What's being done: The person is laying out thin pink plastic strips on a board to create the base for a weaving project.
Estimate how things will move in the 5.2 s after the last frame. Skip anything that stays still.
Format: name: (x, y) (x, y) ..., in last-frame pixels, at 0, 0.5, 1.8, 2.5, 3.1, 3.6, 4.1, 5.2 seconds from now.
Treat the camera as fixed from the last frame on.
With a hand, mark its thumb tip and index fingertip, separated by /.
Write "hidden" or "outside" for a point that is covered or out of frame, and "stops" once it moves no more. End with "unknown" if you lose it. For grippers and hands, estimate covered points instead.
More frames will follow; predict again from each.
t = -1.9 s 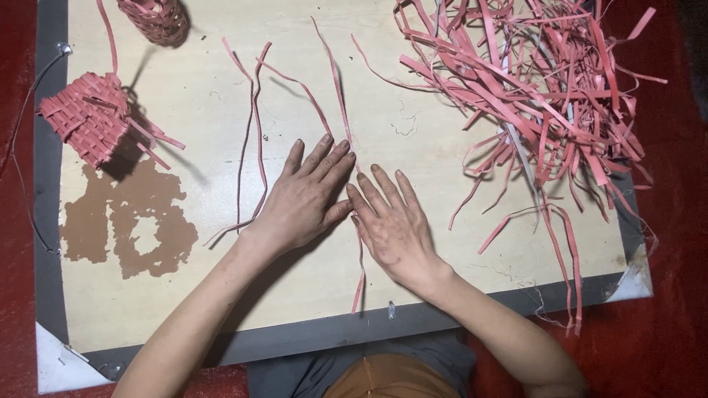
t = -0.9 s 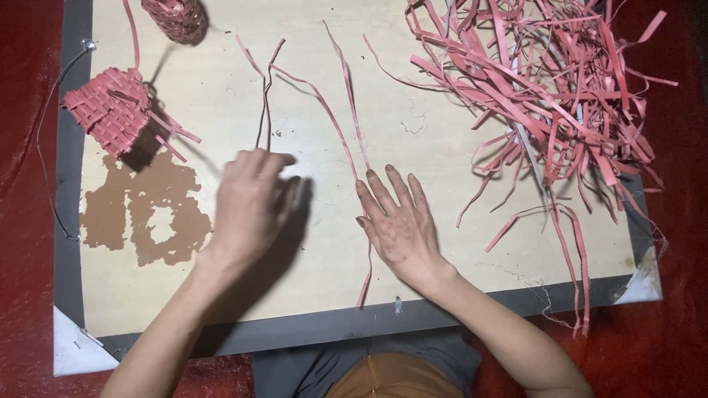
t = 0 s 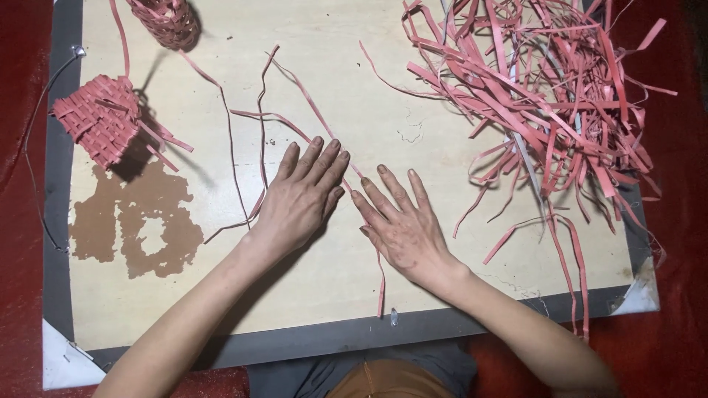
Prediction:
thin pink plastic strip: (262, 158) (262, 158) (190, 99) (346, 180) (374, 178) stops
left hand: (343, 189)/(347, 158) (341, 185)/(347, 156) (182, 247)/(149, 210) (326, 175)/(323, 173) (347, 170)/(336, 168) stops
right hand: (360, 227)/(351, 195) (364, 227)/(353, 197) (369, 232)/(357, 196) (371, 232)/(358, 201) (368, 231)/(357, 199) (369, 232)/(357, 199) (357, 231)/(356, 199) (347, 223)/(352, 181)

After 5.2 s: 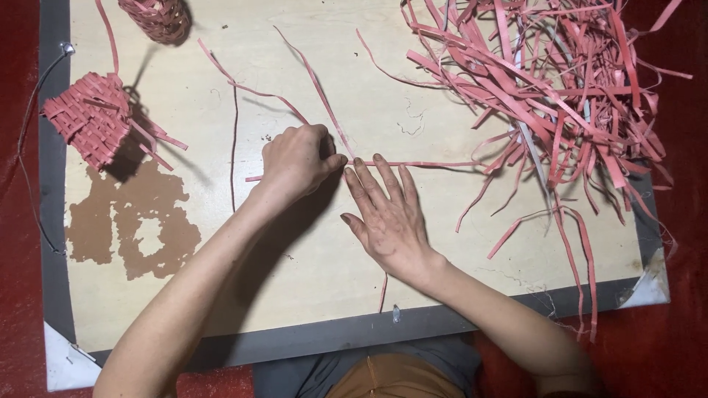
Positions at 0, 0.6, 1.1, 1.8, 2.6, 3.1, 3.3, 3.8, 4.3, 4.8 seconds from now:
thin pink plastic strip: (232, 158) (232, 158) (232, 158) (232, 158) (216, 171) (237, 196) (214, 200) (211, 194) (256, 225) (336, 195)
left hand: (339, 159)/(326, 157) (340, 160)/(317, 154) (307, 159)/(302, 150) (210, 153)/(215, 139) (209, 184)/(209, 170) (264, 186)/(248, 190) (228, 189)/(213, 200) (218, 191)/(202, 198) (276, 226)/(261, 227) (335, 196)/(331, 196)
right hand: (343, 216)/(347, 173) (335, 219)/(343, 174) (331, 223)/(343, 175) (330, 225)/(343, 174) (333, 220)/(344, 175) (342, 216)/(343, 177) (343, 215)/(342, 179) (342, 215)/(343, 177) (342, 209)/(343, 181) (349, 187)/(349, 183)

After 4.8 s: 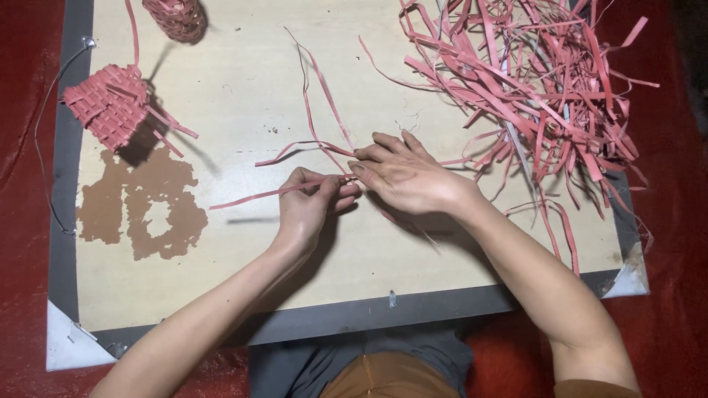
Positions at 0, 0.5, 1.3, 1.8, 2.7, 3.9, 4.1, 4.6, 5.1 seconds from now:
thin pink plastic strip: (341, 179) (351, 172) stops
left hand: (340, 179)/(336, 181) (352, 218)/(358, 211) (329, 176)/(340, 167) (332, 175)/(342, 172) (339, 180)/(354, 179) (334, 194)/(361, 180) stops
right hand: (354, 168)/(352, 171) (387, 173)/(356, 153) (383, 172)/(357, 156) (384, 174)/(358, 158) (383, 185)/(355, 153) (391, 185)/(357, 154) (389, 179)/(359, 153) (386, 176)/(359, 156) (376, 163)/(366, 150)

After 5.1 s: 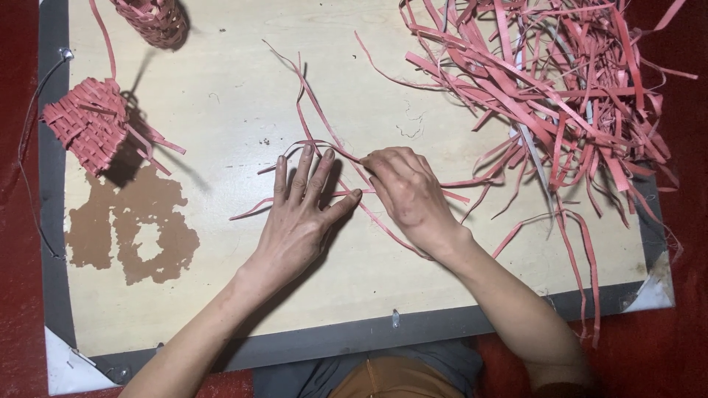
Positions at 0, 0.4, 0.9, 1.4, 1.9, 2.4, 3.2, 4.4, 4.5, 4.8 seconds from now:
left hand: (330, 213)/(359, 198) (328, 213)/(357, 198) (331, 213)/(357, 195) (329, 214)/(357, 195) (327, 214)/(355, 194) (326, 217)/(355, 195) (332, 222)/(356, 192) (333, 230)/(358, 192) stops
right hand: (375, 179)/(364, 165) (377, 172)/(371, 172) (373, 174)/(372, 175) (366, 202)/(366, 187) (352, 228)/(362, 183) (348, 229)/(363, 178) (352, 224)/(361, 169) (378, 189)/(362, 175) stops

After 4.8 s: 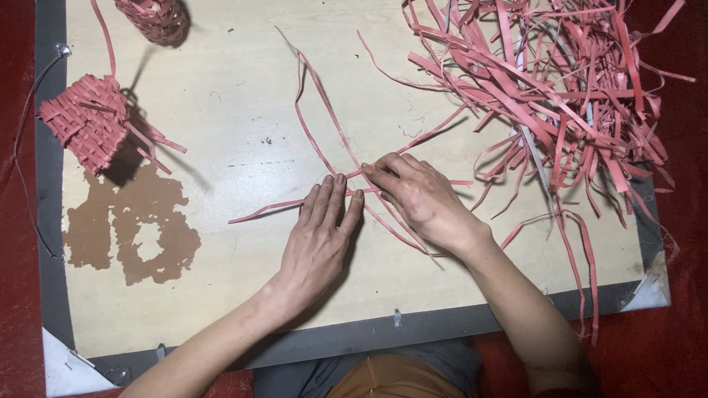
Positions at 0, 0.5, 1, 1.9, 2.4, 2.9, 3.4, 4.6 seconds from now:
left hand: (335, 233)/(359, 195) (333, 231)/(359, 194) (335, 229)/(359, 195) (334, 230)/(356, 194) (335, 229)/(355, 194) (333, 227)/(354, 192) (333, 226)/(354, 194) (311, 216)/(326, 193)
right hand: (383, 194)/(367, 177) (382, 194)/(368, 176) (381, 193)/(368, 176) (385, 193)/(366, 174) (383, 198)/(365, 173) (378, 203)/(365, 175) (360, 210)/(366, 174) (361, 211)/(368, 174)

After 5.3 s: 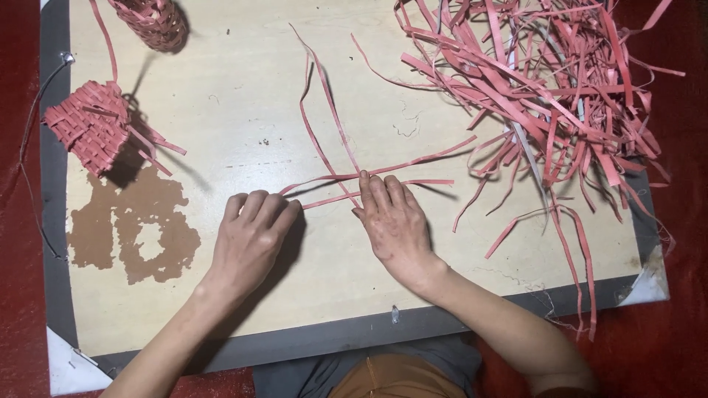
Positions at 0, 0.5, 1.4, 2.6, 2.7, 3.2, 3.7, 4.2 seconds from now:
left hand: (281, 217)/(295, 207) (300, 202)/(296, 194) (327, 199)/(335, 187) (330, 196)/(338, 188) (331, 196)/(339, 187) (330, 194)/(338, 187) (331, 198)/(340, 193) (334, 207)/(345, 194)
right hand: (357, 211)/(364, 175) (356, 212)/(363, 176) (355, 214)/(364, 177) (355, 213)/(365, 178) (357, 215)/(365, 179) (359, 212)/(364, 177) (360, 226)/(367, 191) (359, 227)/(367, 192)

